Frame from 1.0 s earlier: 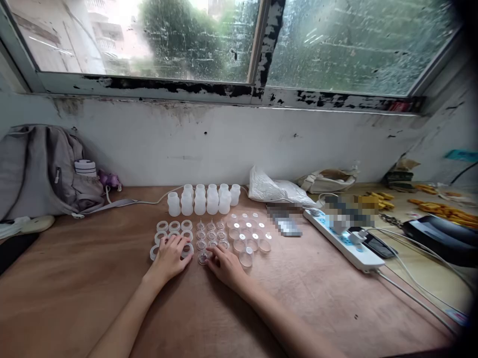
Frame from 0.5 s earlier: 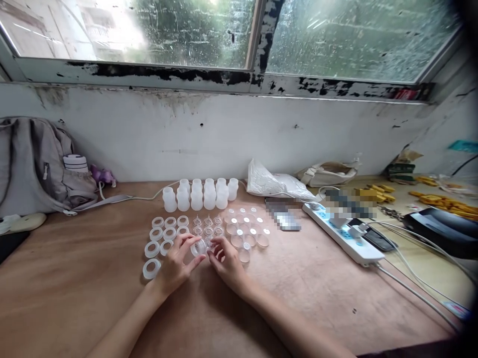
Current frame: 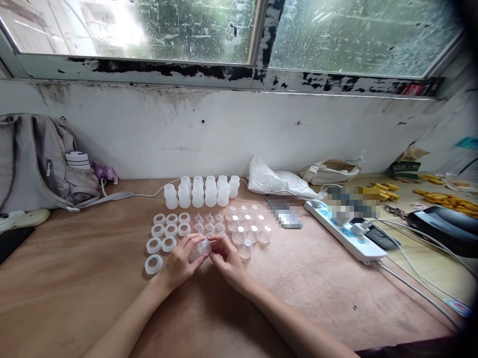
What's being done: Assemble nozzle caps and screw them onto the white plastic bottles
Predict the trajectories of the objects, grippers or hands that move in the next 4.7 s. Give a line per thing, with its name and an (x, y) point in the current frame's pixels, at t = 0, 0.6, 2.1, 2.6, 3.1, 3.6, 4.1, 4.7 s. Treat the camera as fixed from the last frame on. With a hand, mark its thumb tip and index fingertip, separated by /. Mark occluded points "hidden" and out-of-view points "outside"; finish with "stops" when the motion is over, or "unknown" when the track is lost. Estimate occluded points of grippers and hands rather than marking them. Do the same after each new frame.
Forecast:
left hand: (204, 254)/(206, 240) (207, 255)/(207, 241) (202, 256)/(202, 258) (204, 254)/(208, 247) stops
right hand: (212, 254)/(209, 241) (215, 242)/(217, 238) (206, 256)/(210, 261) (207, 253)/(206, 247) (210, 256)/(207, 248) stops

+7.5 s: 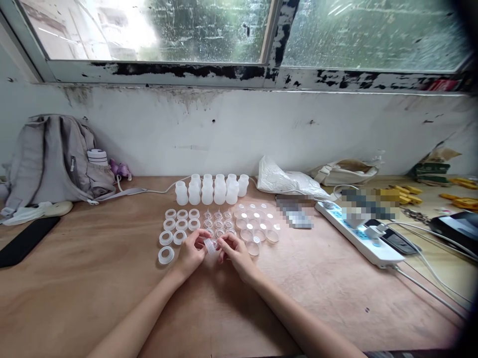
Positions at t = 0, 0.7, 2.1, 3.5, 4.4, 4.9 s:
white plastic screw ring: (211, 247) (212, 247) (225, 231) (228, 243) (225, 241) (223, 237)
clear silicone nozzle: (216, 245) (218, 244) (231, 231) (234, 240) (231, 238) (229, 234)
white plastic bottle: (181, 194) (182, 194) (208, 251) (214, 252) (209, 250) (211, 246)
left hand: (210, 245)/(210, 237) (186, 195)/(182, 185) (215, 248)/(208, 228) (218, 262)/(221, 240) (215, 258)/(217, 237) (219, 255)/(217, 234)
right hand: (219, 239)/(219, 243) (220, 240)/(220, 244) (237, 228)/(235, 232) (234, 229)/(245, 244) (233, 230)/(244, 245) (227, 240)/(227, 234)

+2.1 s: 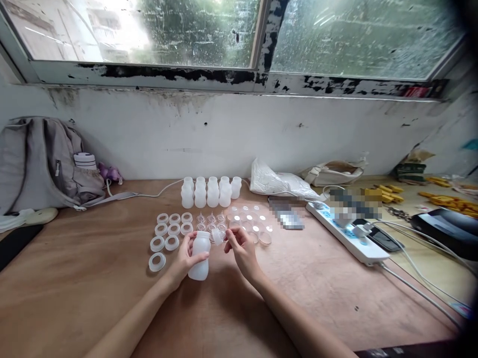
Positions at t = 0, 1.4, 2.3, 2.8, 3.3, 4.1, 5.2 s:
white plastic screw ring: (217, 236) (220, 248) (217, 246) (215, 242) (222, 247) (225, 252) (216, 238)
clear silicone nozzle: (223, 236) (226, 245) (223, 243) (221, 239) (228, 241) (231, 247) (223, 237)
white plastic bottle: (199, 257) (205, 258) (201, 256) (202, 252) (209, 265) (215, 266) (203, 246)
left hand: (207, 253)/(201, 233) (211, 268)/(213, 246) (207, 264)/(209, 242) (212, 260)/(210, 239) (218, 261)/(219, 250) (223, 279)/(225, 254) (207, 253)/(205, 232)
right hand: (229, 232)/(228, 237) (226, 233)/(237, 249) (226, 235)/(237, 249) (219, 245)/(220, 238) (220, 242)/(218, 240) (219, 247)/(224, 252) (241, 226)/(241, 227)

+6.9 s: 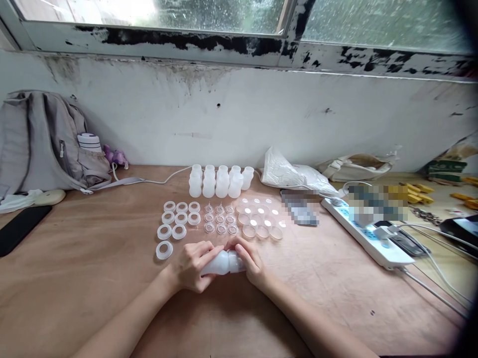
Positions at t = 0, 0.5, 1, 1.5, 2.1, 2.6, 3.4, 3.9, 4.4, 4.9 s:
white plastic screw ring: (232, 262) (237, 249) (214, 214) (178, 174) stops
clear silicone nozzle: (239, 262) (244, 247) (215, 206) (177, 167) stops
white plastic bottle: (216, 264) (221, 254) (209, 231) (179, 185) stops
clear dome cap: (240, 262) (245, 247) (215, 206) (177, 169) stops
white plastic screw ring: (164, 250) (164, 250) (164, 250) (164, 250) (164, 250) (165, 250) (209, 228) (218, 236) (221, 240) (222, 240)
clear silicone nozzle: (232, 229) (232, 229) hidden hidden hidden (235, 231) (232, 230) (226, 239) stops
left hand: (213, 271)/(225, 250) (222, 261)/(228, 237) (210, 238)/(210, 221) (185, 190)/(177, 183) (182, 196)/(174, 185) (170, 259)/(170, 253) (219, 236)/(218, 222) (227, 246)/(220, 229) (227, 250)/(226, 234) (228, 251)/(225, 234)
right hand: (237, 246)/(227, 253) (240, 225)/(232, 235) (243, 221)/(231, 230) (239, 225)/(232, 230) (236, 226)/(231, 231) (236, 235)/(233, 227) (233, 234)/(228, 230) (230, 241)/(226, 236) (230, 240)/(226, 230) (235, 234)/(233, 232)

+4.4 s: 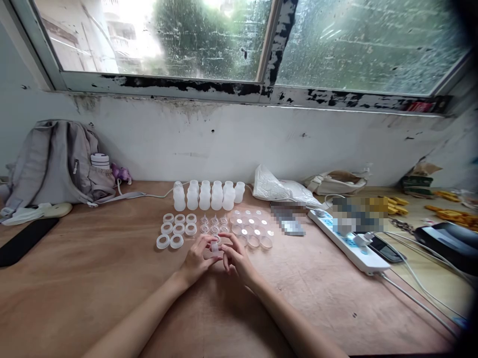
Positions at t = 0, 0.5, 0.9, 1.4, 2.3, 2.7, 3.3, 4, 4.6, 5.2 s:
left hand: (220, 256)/(219, 241) (220, 256)/(217, 241) (216, 249)/(217, 238) (213, 253)/(216, 244) (214, 247)/(216, 248) (216, 247)/(218, 247) (214, 247)/(216, 251) (215, 248)/(217, 248) stops
right hand: (222, 245)/(219, 237) (226, 240)/(225, 239) (220, 245)/(218, 241) (217, 249)/(217, 243) (218, 246)/(218, 251) stops

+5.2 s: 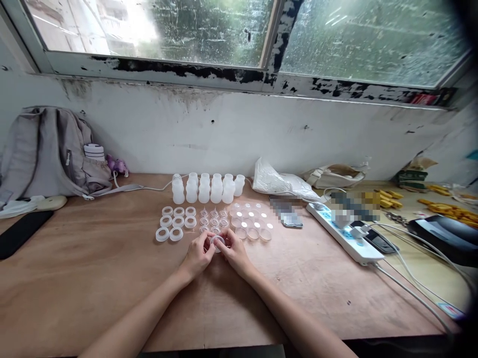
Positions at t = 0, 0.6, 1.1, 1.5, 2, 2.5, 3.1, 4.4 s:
left hand: (215, 244)/(217, 240) (215, 247)/(217, 243) (214, 247)/(215, 239) (214, 246)/(214, 239) (213, 243)/(215, 242) (215, 243)/(215, 242) (216, 245)/(214, 243) (208, 239)/(210, 234)

